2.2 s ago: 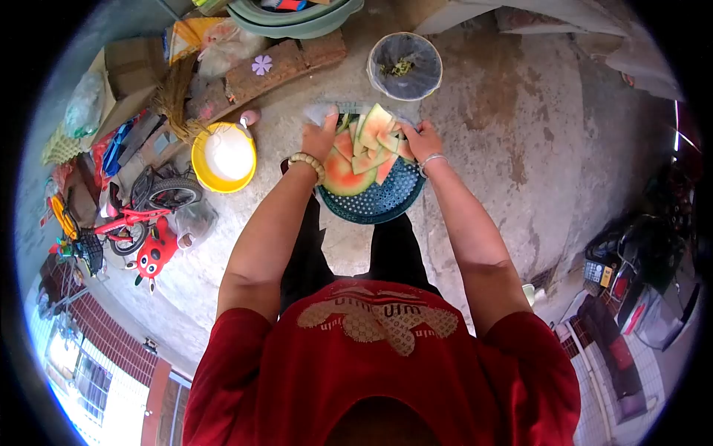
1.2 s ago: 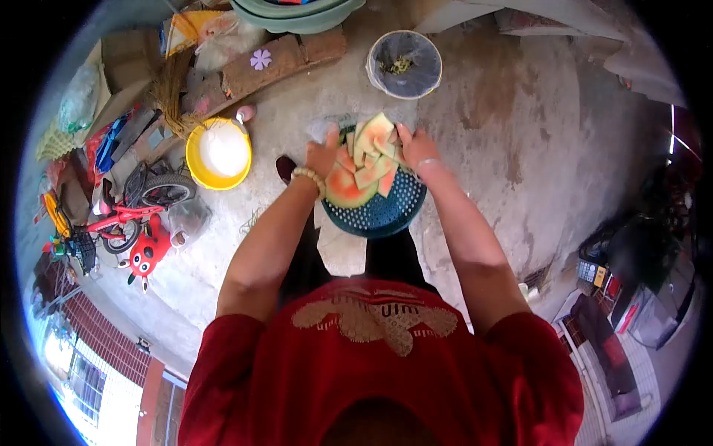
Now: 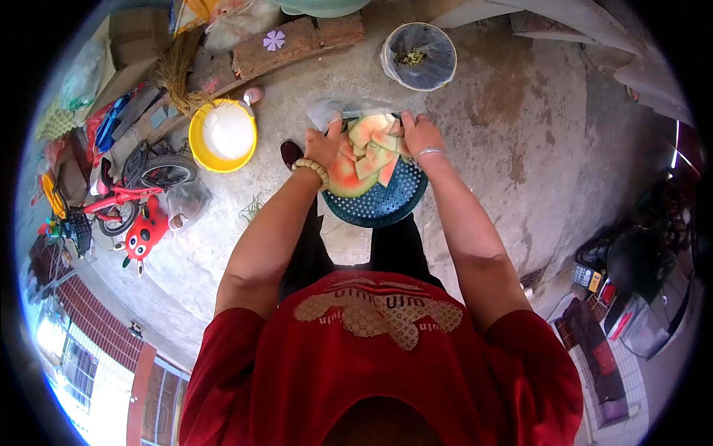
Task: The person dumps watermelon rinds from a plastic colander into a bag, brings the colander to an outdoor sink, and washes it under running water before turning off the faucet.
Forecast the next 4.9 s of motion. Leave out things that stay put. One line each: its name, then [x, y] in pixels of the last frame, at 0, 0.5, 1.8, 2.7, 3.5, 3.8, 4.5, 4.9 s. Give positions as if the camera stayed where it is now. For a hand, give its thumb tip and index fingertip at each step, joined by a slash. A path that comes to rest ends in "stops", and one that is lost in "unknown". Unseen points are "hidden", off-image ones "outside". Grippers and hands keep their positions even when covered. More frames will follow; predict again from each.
teal plastic colander: [373, 174] [370, 186] [352, 166] [353, 174] [355, 173] [355, 176] [362, 189] [381, 194]
translucent plastic bag: [345, 106] [353, 128] [338, 119] [336, 126] [340, 131] [338, 128] [338, 133] [347, 126]
pile of watermelon rinds: [364, 153] [364, 168] [351, 153] [352, 166] [347, 146] [341, 129] stops
left hand: [334, 128]/[331, 113] [333, 163]/[328, 144] [321, 142]/[318, 139] [325, 145]/[324, 141] [322, 151]/[322, 148] [320, 144]/[320, 140] [324, 140]/[324, 138] [330, 115]/[326, 115]
right hand: [405, 112]/[417, 123] [407, 134]/[410, 136] [375, 128]/[376, 129] [372, 144]/[375, 143] [381, 147]/[381, 146] [384, 156]/[385, 156] [383, 160]/[383, 159] [401, 159]/[401, 161]

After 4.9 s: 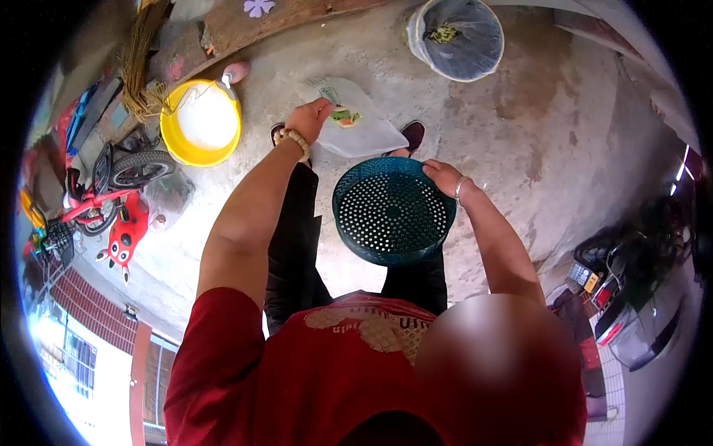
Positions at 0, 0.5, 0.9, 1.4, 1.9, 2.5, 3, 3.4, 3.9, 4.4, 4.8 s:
teal plastic colander: [394, 210] [416, 193] [465, 207] [453, 215] [430, 215] [415, 210] [416, 205] [410, 193] [472, 175] [687, 194] hidden
translucent plastic bag: [354, 118] [352, 98] [355, 89] stops
pile of watermelon rinds: [345, 116] [346, 97] [352, 94] [359, 91] [359, 91] [359, 91] [359, 91] [359, 91] [359, 91] hidden hidden
left hand: [333, 106]/[328, 104] [356, 83]/[356, 70] [458, 141]/[451, 113] [437, 166]/[448, 146] [416, 170]/[421, 145] [391, 160]/[399, 141] [383, 123]/[375, 119] [355, 90]/[354, 98] [343, 116]/[338, 122] [634, 214]/[617, 165] unknown
right hand: [423, 169]/[421, 167] [467, 170]/[460, 166] [524, 202]/[514, 191] [520, 192]/[508, 184] [495, 183]/[484, 178] [480, 174]/[472, 171] [474, 176]/[467, 175] [463, 174]/[460, 173] [535, 179]/[527, 168] [688, 239]/[686, 215] unknown

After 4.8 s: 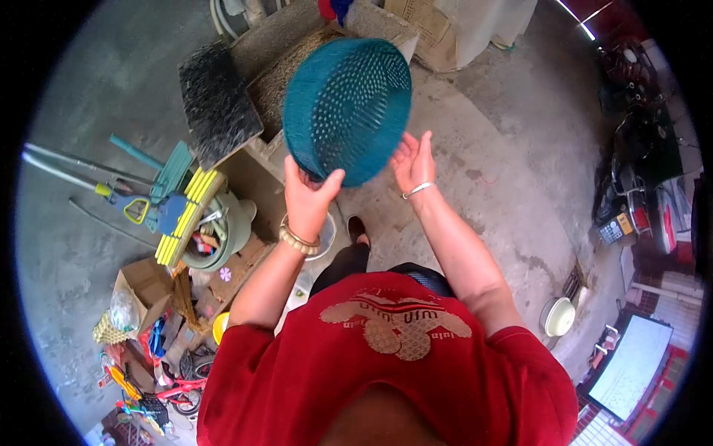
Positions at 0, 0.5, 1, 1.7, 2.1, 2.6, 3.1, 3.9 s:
teal plastic colander: [346, 111] [308, 136] [237, 234] [287, 14] [295, 8] [299, 36] [309, 27] [302, 23]
left hand: [339, 171]/[313, 143] [312, 204]/[274, 178] [248, 290]/[236, 281] [262, 28]/[263, 36] [269, 17]/[270, 26] [273, 27]/[274, 40] [274, 35]/[283, 39] [275, 43]/[271, 45]
right hand: [419, 130]/[402, 125] [333, 127]/[318, 135] [318, 156]/[313, 152] outside outside [311, 19]/[313, 15] [438, 35]/[437, 23] [334, 10]/[331, 10]

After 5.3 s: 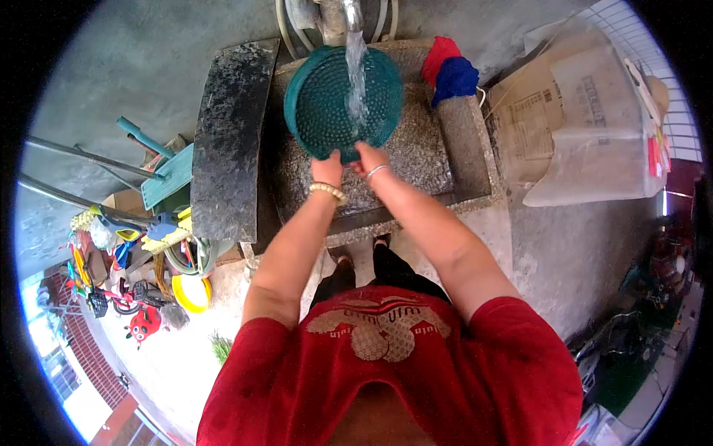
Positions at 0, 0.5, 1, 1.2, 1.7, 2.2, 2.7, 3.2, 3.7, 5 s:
teal plastic colander: [343, 104] [354, 109] [337, 110] [353, 117] [340, 111] [343, 113] [350, 112] [341, 107] [344, 112] [333, 116]
left hand: [332, 153]/[324, 150] [320, 144]/[313, 135] [336, 150]/[331, 147] [319, 149]/[313, 144] [324, 150]/[315, 147] [335, 158]/[326, 157] [323, 146]/[320, 144] [335, 149]/[330, 146] [323, 153]/[313, 151] [305, 154]/[291, 146]
right hand: [357, 143]/[356, 152] [375, 134]/[378, 142] [354, 139]/[354, 147] [378, 133]/[383, 139] [358, 143]/[360, 150] [354, 150]/[357, 158] [373, 129]/[375, 141] [350, 146]/[353, 152] [369, 137]/[374, 143] [428, 128]/[393, 139]

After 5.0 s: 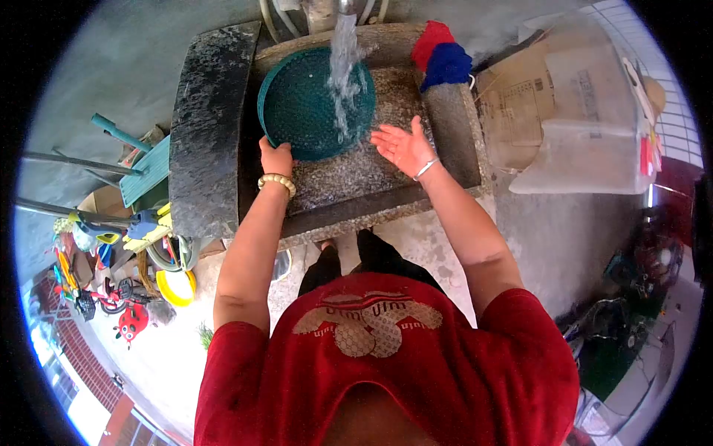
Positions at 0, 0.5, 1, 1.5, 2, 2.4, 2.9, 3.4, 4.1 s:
teal plastic colander: [316, 103] [331, 108] [318, 100] [299, 118] [301, 137] [309, 143] [328, 164] [369, 155] [365, 102]
left hand: [286, 143]/[272, 135] [300, 133]/[283, 133] [288, 127]/[261, 125] [291, 151]/[246, 144] [292, 140]/[247, 104] [278, 105]/[245, 101] [273, 125]/[274, 163] [308, 147]/[318, 163] [301, 84]/[298, 84]
right hand: [417, 115]/[380, 127] [494, 249]/[504, 241] [405, 124]/[396, 124] [356, 125]/[338, 136] [359, 133]/[330, 136] [369, 151]/[347, 156] [402, 151]/[391, 167] [426, 114]/[425, 131] [418, 118]/[434, 101]

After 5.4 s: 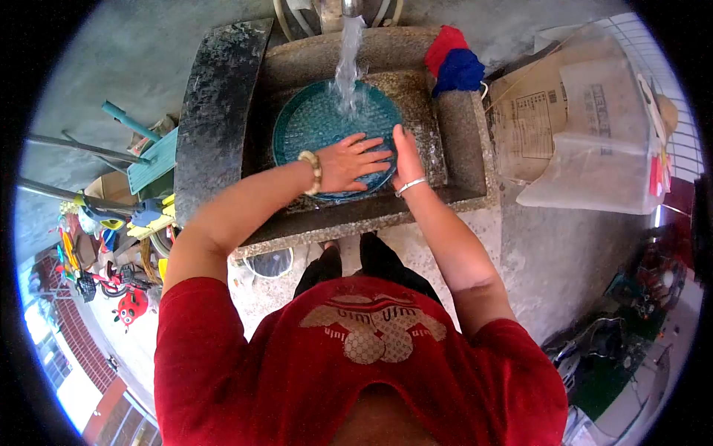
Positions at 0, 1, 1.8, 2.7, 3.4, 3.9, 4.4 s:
teal plastic colander: [338, 140] [332, 128] [327, 121] [351, 100] [349, 109] [344, 115] [362, 102]
left hand: [365, 187]/[388, 164] [348, 107]/[344, 86] [336, 95]/[337, 81] [344, 87]/[334, 66] [391, 121]/[398, 96] [380, 106]/[379, 83] [337, 127]/[322, 106]
right hand: [395, 123]/[392, 124] [389, 111]/[392, 107] [387, 103]/[384, 100] [403, 100]/[413, 96] [403, 106]/[413, 102] [395, 112]/[406, 107] [407, 116]/[423, 115]

